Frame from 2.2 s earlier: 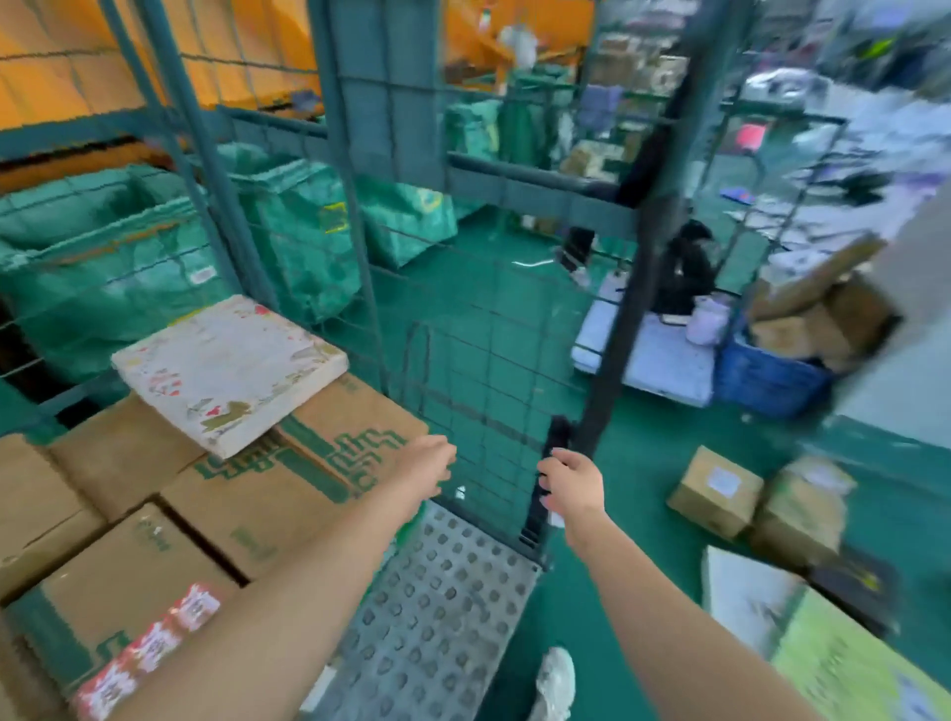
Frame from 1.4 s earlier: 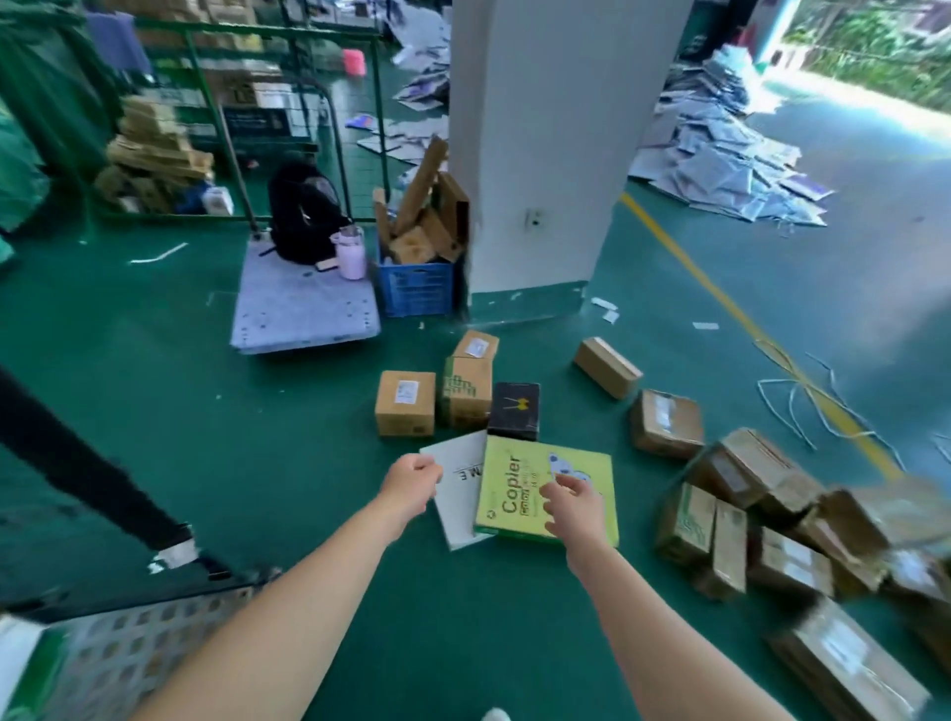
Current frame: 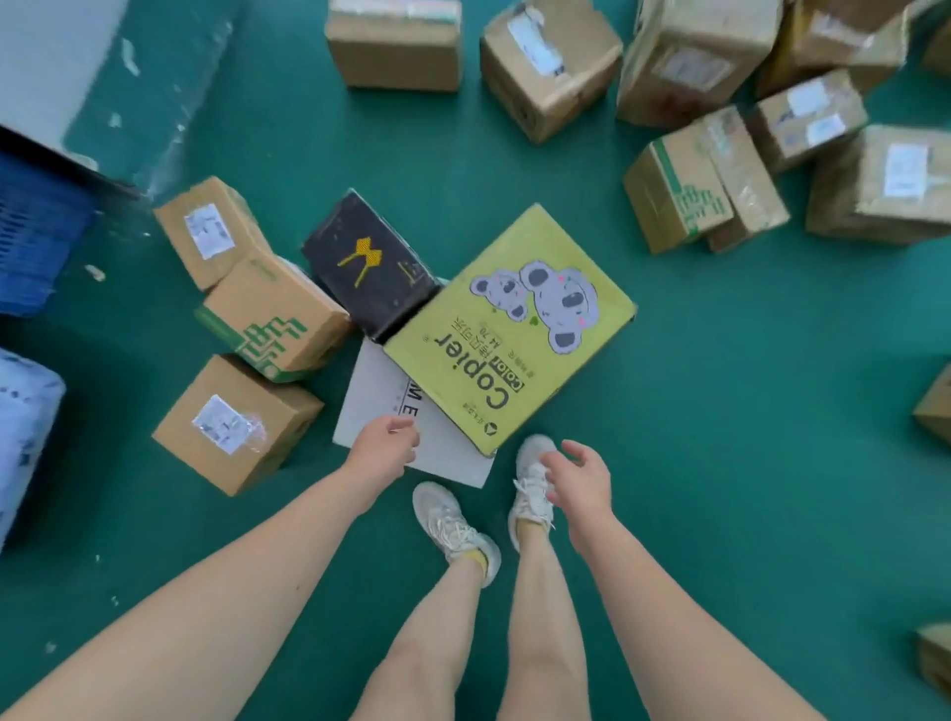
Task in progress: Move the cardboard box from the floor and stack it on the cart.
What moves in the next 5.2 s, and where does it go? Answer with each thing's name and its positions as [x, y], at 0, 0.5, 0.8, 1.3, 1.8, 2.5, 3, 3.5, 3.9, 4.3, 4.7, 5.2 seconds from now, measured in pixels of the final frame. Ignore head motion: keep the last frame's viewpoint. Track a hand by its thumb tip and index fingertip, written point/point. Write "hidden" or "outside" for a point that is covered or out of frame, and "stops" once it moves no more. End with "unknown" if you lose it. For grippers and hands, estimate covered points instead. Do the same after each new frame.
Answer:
green Copier paper box with koalas: [510, 327] [510, 327] [509, 333] [504, 339] [544, 331] [832, 425] outside hidden hidden hidden hidden hidden
left hand: [410, 433]/[413, 420] [435, 401]/[425, 405] [447, 383]/[427, 398] [459, 381]/[452, 390] [515, 370]/[509, 394] [790, 470]/[718, 488] outside unknown
right hand: [545, 457]/[561, 442] [495, 422]/[522, 425] [489, 416]/[505, 422] [494, 416]/[507, 422] [566, 409]/[573, 413] [869, 603]/[846, 600] outside unknown

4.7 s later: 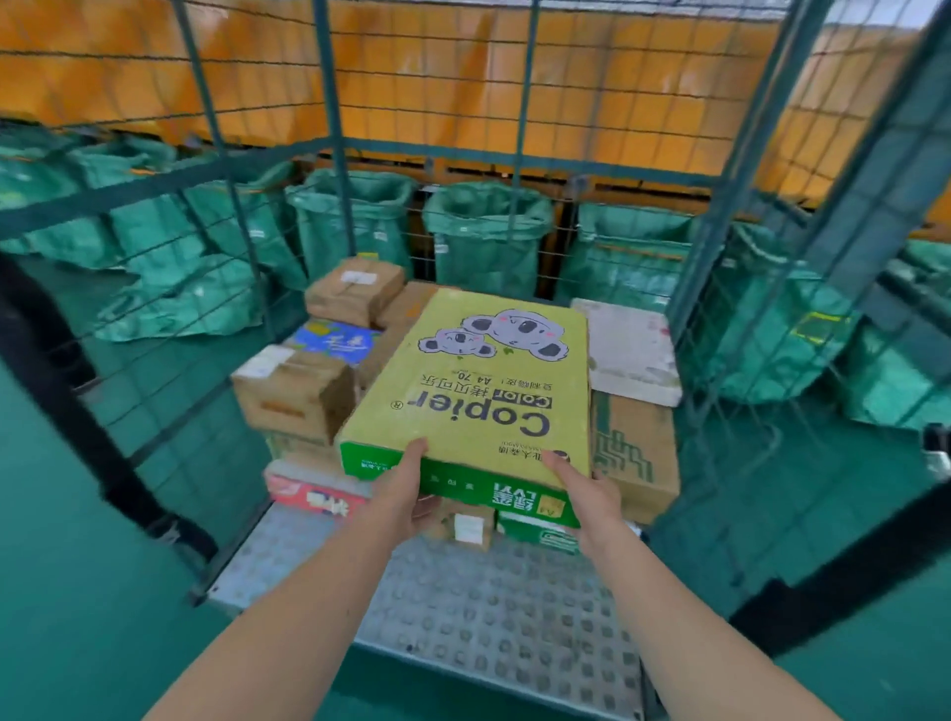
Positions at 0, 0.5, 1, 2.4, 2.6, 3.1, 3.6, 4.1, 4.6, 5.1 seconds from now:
green Copier paper box with koalas: [477, 397] [571, 367] [603, 346] [622, 339] [626, 337] [624, 348] [624, 348] hidden hidden hidden
left hand: [429, 438]/[430, 471] [552, 380]/[546, 402] [583, 344]/[577, 361] [616, 362]/[611, 369] [614, 356]/[608, 361] [638, 394]/[639, 399] [713, 605]/[721, 613] outside outside outside
right hand: [537, 449]/[564, 457] [641, 383]/[664, 402] [663, 352]/[678, 371] [653, 371]/[662, 372] [655, 368]/[664, 367] [672, 424]/[690, 431] [728, 704]/outside outside outside outside

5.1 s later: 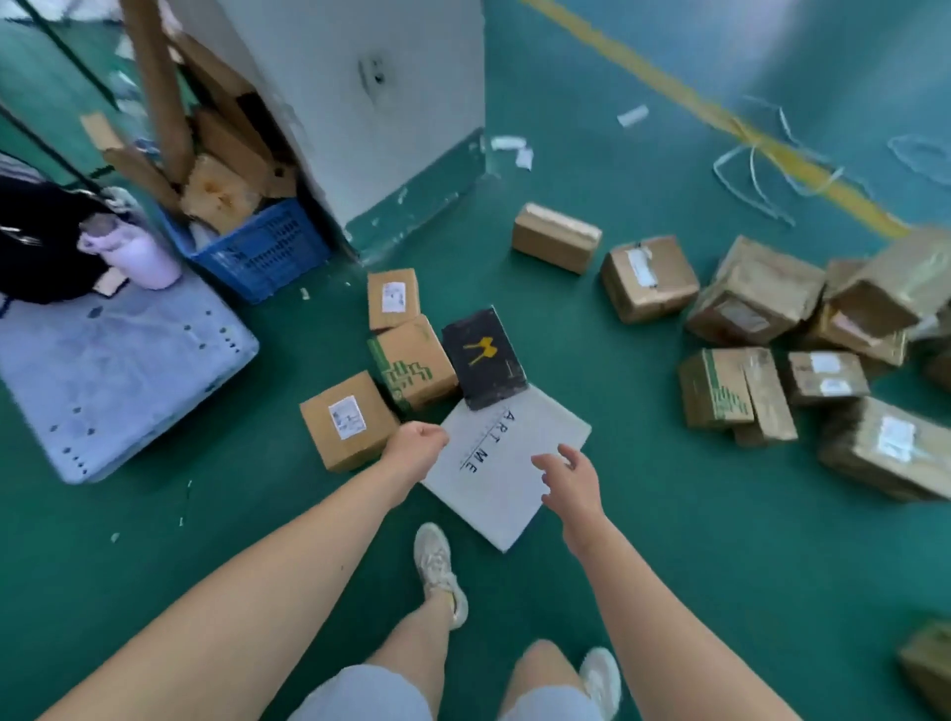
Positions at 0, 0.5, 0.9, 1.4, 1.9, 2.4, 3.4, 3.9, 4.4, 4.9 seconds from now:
flat white ART ME box: [501, 461] [501, 461] [501, 461] [494, 452] [493, 454] [496, 450] [490, 395] [467, 326] [399, 669] outside
left hand: [443, 433]/[449, 432] [433, 458]/[434, 457] [434, 479]/[422, 473] [434, 473]/[405, 461] [424, 460]/[409, 456] [434, 443]/[410, 439] [423, 354]/[375, 390] [381, 357]/[355, 428] outside outside
right hand: [534, 459]/[556, 447] [492, 491]/[516, 494] [487, 502]/[514, 515] [489, 513]/[520, 534] [494, 512]/[517, 534] [519, 508]/[525, 520] [578, 431]/[596, 453] [588, 294]/[611, 307] [476, 523]/[499, 482] outside

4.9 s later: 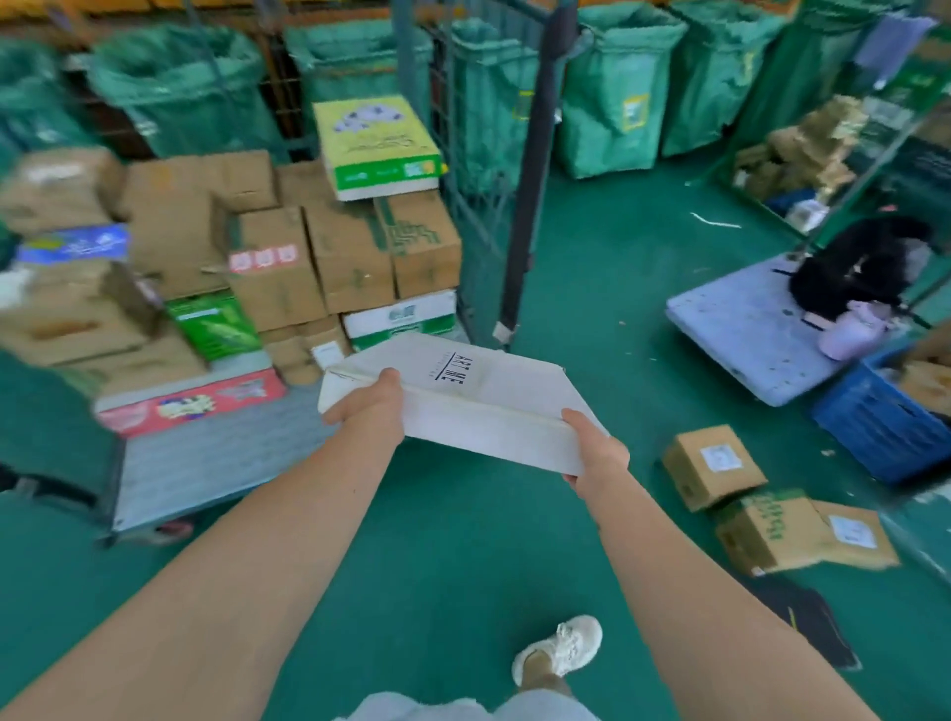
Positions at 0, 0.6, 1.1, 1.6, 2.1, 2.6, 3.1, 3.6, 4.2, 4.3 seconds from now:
flat white ART ME box: [468, 394] [327, 298] [382, 168] [362, 104] [313, 59] [314, 48] [338, 55] [353, 69] [350, 58] [348, 53]
left hand: [397, 362]/[364, 403] [227, 307]/[216, 370] [305, 220]/[293, 265] [314, 165]/[307, 199] [281, 110]/[276, 146] [292, 105]/[286, 131] [315, 104]/[310, 130] [343, 130]/[346, 154] [341, 127]/[344, 139] [340, 122]/[342, 134]
right hand: [563, 409]/[582, 433] [442, 290]/[468, 303] [468, 179]/[484, 182] [425, 143]/[434, 175] [365, 105]/[376, 126] [362, 92]/[369, 105] [378, 95]/[385, 108] [401, 129]/[404, 141] [394, 128]/[397, 135] [393, 125]/[395, 131]

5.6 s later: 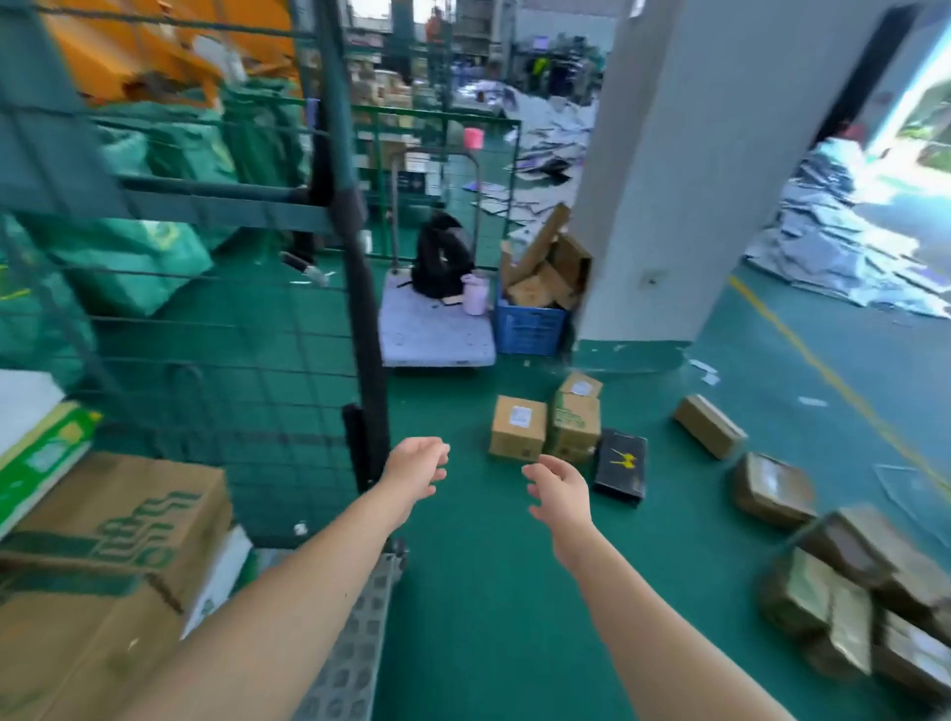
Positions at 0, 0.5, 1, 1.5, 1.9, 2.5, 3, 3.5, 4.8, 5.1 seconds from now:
brown cardboard box with green pattern: [574, 425] [574, 425] [574, 425] [574, 425] [574, 425] [574, 425] [574, 425] [574, 427] [610, 374] [619, 352]
left hand: [444, 448]/[446, 449] [678, 464]/[683, 466] [711, 433]/[708, 432] [657, 347]/[656, 349] [627, 320]/[630, 321] [601, 328]/[603, 323] [566, 378]/[561, 386] [555, 416]/[549, 429] [608, 357]/[599, 378] [619, 339]/[608, 363]
right hand: [526, 470]/[536, 460] [768, 495]/[772, 491] [793, 470]/[799, 473] [719, 361]/[729, 369] [680, 321]/[687, 328] [626, 314]/[622, 314] [581, 362]/[578, 361] [558, 393]/[556, 388] [615, 345]/[614, 347] [628, 320]/[621, 323]

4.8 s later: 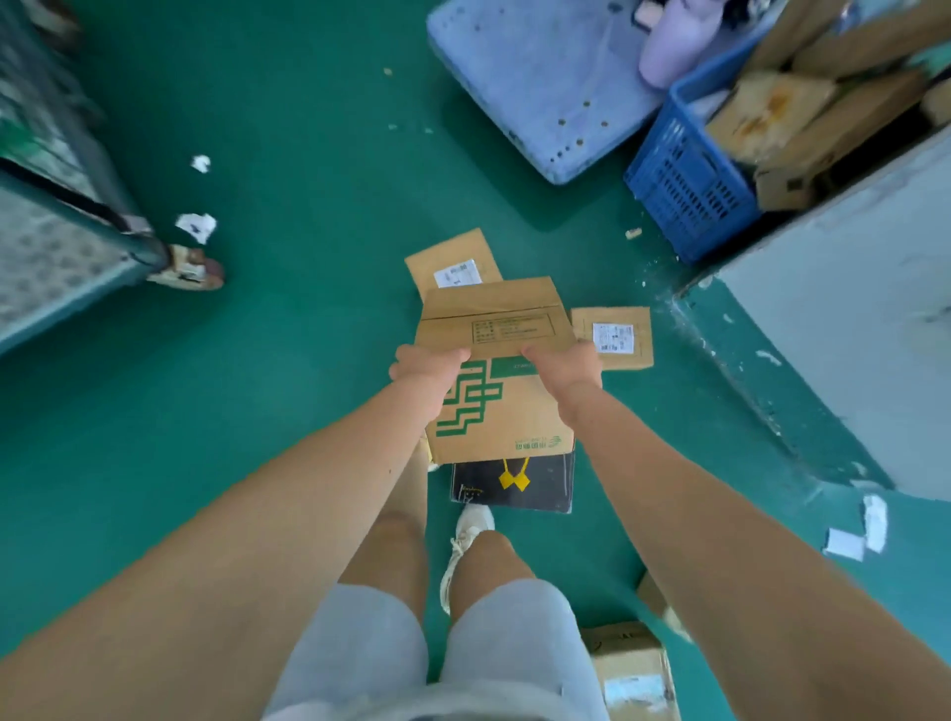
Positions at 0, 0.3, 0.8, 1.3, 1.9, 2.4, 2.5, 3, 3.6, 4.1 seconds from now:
brown cardboard box with green pattern: [498, 372] [404, 367] outside outside hidden outside outside outside outside outside
left hand: [471, 347]/[430, 356] [346, 340]/[296, 353] outside unknown
right hand: [518, 345]/[558, 347] [416, 331]/[478, 323] outside unknown

